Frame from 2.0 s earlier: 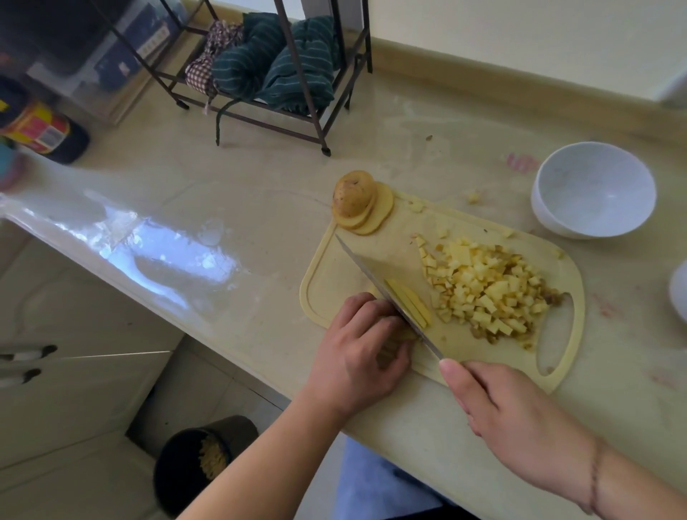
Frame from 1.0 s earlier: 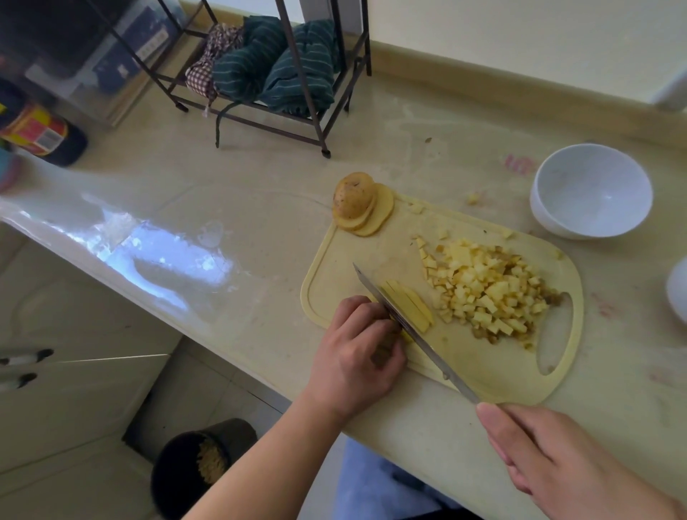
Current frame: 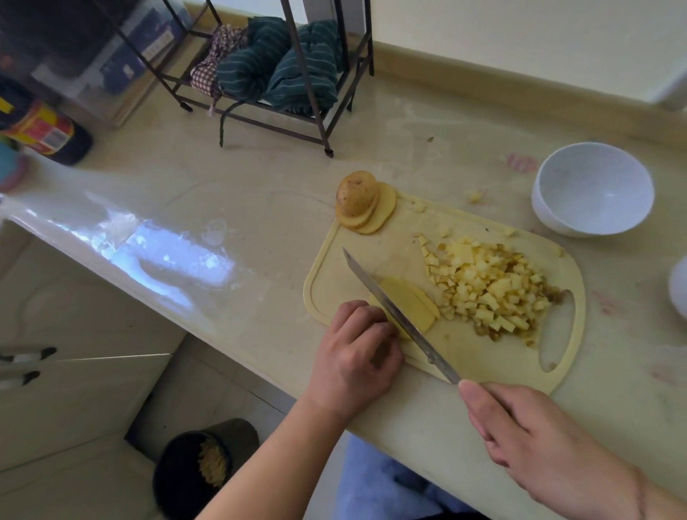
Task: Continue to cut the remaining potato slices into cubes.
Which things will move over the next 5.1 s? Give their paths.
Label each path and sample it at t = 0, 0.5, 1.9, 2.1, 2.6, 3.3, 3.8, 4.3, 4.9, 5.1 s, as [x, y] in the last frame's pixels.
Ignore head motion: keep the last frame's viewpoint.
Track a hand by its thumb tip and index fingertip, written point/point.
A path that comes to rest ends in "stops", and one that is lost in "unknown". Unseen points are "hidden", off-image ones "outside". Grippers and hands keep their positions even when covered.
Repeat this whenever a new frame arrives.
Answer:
cleaver with wooden handle: [412, 330] [424, 349] [418, 354] [378, 313] [421, 328] [512, 365] [427, 318] [408, 316] [393, 314] [397, 309]
potato slices cut into strips: [398, 315] [400, 312] [402, 310] [403, 309] [406, 308] [410, 309] [376, 294] [377, 294] [372, 303] [373, 301]
left hand: [387, 328]/[389, 328] [390, 327]/[390, 325] [385, 330]/[384, 335] [384, 332]/[383, 337] [390, 328]/[389, 328] [408, 334]/[427, 280] [389, 320]/[373, 264] [382, 317]/[379, 264] [381, 312]/[393, 292] [385, 308]/[394, 290]
right hand: [465, 386]/[493, 433] [478, 408]/[501, 440] [474, 411]/[505, 451] [423, 361]/[458, 406] [478, 385]/[512, 432] [556, 459]/outside [451, 366]/[456, 428] [430, 369]/[432, 427] [408, 374]/[418, 433] [414, 379]/[425, 437]

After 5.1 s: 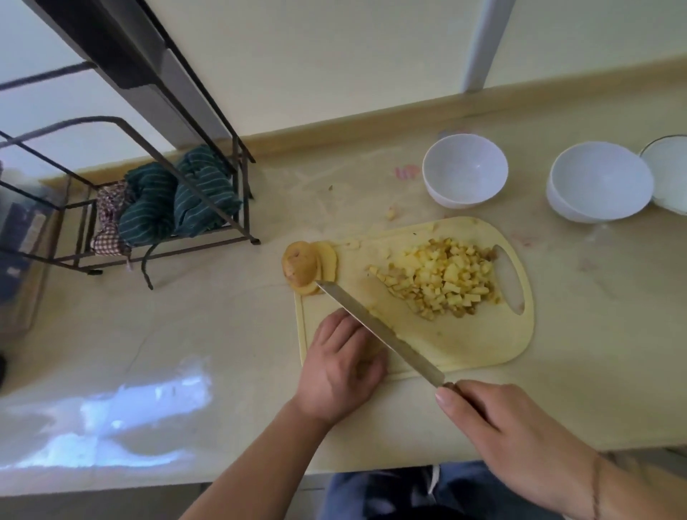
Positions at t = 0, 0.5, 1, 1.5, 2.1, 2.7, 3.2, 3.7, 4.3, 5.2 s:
cleaver with wooden handle: [393, 342] [450, 299] [466, 314] [450, 320] [441, 316] [417, 313] [401, 328] [400, 334] [390, 319] [399, 337]
potato slices cut into strips: [366, 342] [401, 317] hidden hidden hidden [368, 334] [370, 334] [373, 341] stops
left hand: [380, 342]/[376, 322] [418, 302]/[417, 290] [415, 286]/[403, 283] [451, 309]/[434, 299] [470, 314]/[443, 274] [376, 357]/[367, 338] [381, 348]/[369, 329] [380, 340]/[374, 326] [379, 339]/[374, 323] [377, 342]/[370, 330]
right hand: [441, 391]/[476, 430] [507, 360]/[521, 398] [510, 367]/[515, 370] [474, 364]/[492, 356] [462, 364]/[484, 355] [459, 354]/[480, 397] [445, 370]/[471, 407] [444, 377]/[474, 407] [432, 360]/[456, 392] [449, 380]/[478, 412]

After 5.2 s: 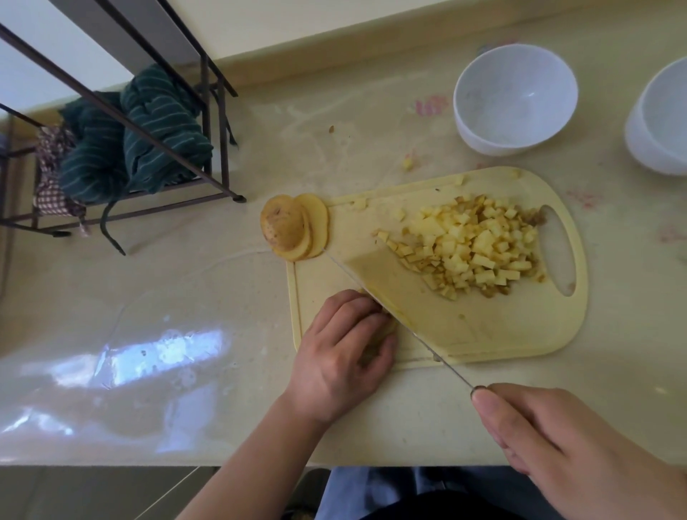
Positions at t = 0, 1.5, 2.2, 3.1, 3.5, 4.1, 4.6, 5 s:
cleaver with wooden handle: [412, 328] [405, 331] [386, 316] [387, 337] [397, 346] [409, 311] [387, 347] [375, 336]
potato slices cut into strips: [379, 327] [372, 327] [372, 326] [368, 330] [368, 330] [363, 331] [359, 336] [359, 335]
left hand: [385, 324]/[376, 309] [383, 325]/[374, 318] [383, 323]/[374, 316] [379, 332]/[370, 323] [379, 332]/[369, 322] [377, 334]/[368, 329] [370, 336]/[363, 330] [369, 335]/[364, 329]
right hand: [482, 400]/[511, 425] [470, 406]/[500, 419] [444, 382]/[479, 415] [477, 430]/[471, 423] [460, 424]/[476, 441] [456, 375]/[494, 409] [447, 414]/[488, 439] [440, 401]/[465, 412]

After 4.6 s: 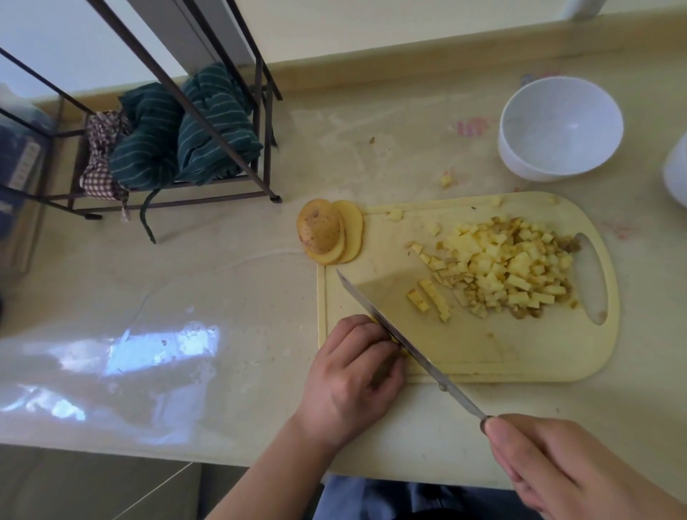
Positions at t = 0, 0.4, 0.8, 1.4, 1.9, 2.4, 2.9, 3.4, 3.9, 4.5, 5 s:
cleaver with wooden handle: [423, 358] [411, 346] [437, 328] [415, 362] [388, 338] [429, 318] [468, 341] [518, 354] [538, 343] [521, 336] [537, 343]
left hand: [396, 347]/[390, 340] [395, 346]/[391, 339] [396, 344]/[388, 342] [387, 348]/[384, 346] [388, 349]/[384, 345] [391, 349]/[383, 347] [465, 399]/[463, 387] [465, 391]/[458, 397] [513, 337]/[532, 331] [521, 279]/[513, 273] [473, 297]/[462, 288]
right hand: [496, 431]/[519, 461] [490, 417]/[495, 431] [493, 384]/[524, 423] [489, 439]/[522, 459] [444, 397]/[485, 432] [494, 376]/[531, 412] [580, 417]/[600, 414] [634, 425]/[641, 411] [608, 385]/[611, 357] [587, 371]/[581, 332] [605, 380]/[596, 340]

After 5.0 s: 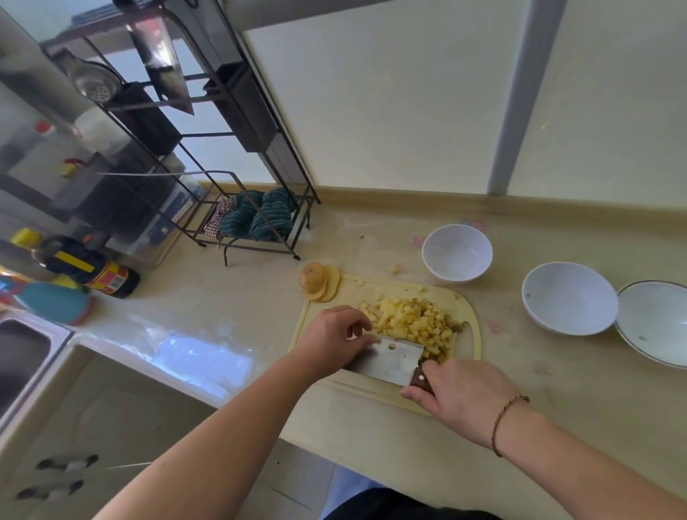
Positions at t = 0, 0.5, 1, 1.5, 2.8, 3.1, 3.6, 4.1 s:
cleaver with wooden handle: [381, 359] [383, 357] [379, 367] [350, 355] [328, 359] [321, 363] [316, 351] [315, 356]
left hand: [371, 334]/[368, 328] [392, 330]/[392, 321] [379, 307]/[369, 315] [307, 362]/[298, 357] [319, 354]/[318, 354] [322, 354]/[321, 353] [322, 356]/[322, 353] [315, 362]/[314, 359]
right hand: [399, 381]/[425, 375] [397, 380]/[425, 375] [395, 392]/[427, 394] [369, 378]/[391, 414] [343, 390]/[367, 424] [333, 390]/[362, 430] [329, 377]/[357, 410] [327, 379]/[353, 422]

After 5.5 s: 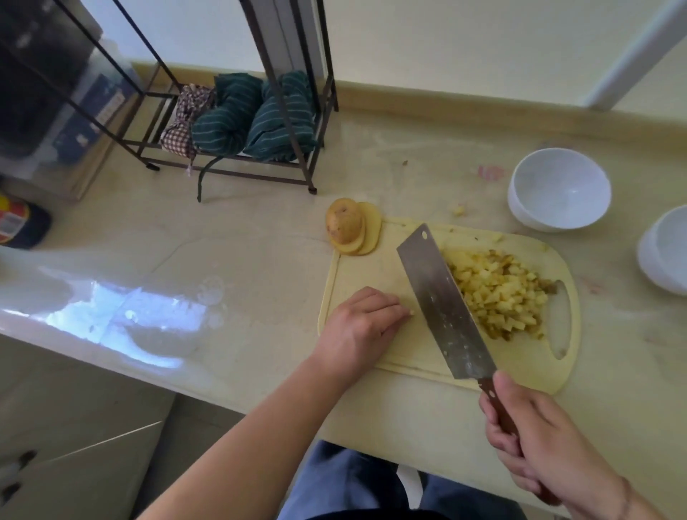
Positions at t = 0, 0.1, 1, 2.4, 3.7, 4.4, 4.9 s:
cleaver with wooden handle: [451, 318] [452, 317] [482, 340] [477, 315] [472, 344] [463, 343] [462, 347]
large oval potato slice: [369, 228] [369, 228] [369, 228] [371, 235] [373, 323] [401, 329] [402, 331]
left hand: [401, 309]/[401, 307] [412, 305]/[412, 303] [499, 302]/[472, 307] [374, 254]/[387, 208] [395, 352]/[376, 279] [437, 343]/[396, 306] [418, 340]/[398, 322]
right hand: [485, 366]/[491, 427] [489, 370]/[495, 426] [516, 390]/[542, 370] [539, 330]/[560, 380] [526, 387]/[532, 446] [518, 389]/[533, 428] [579, 404]/[502, 380]

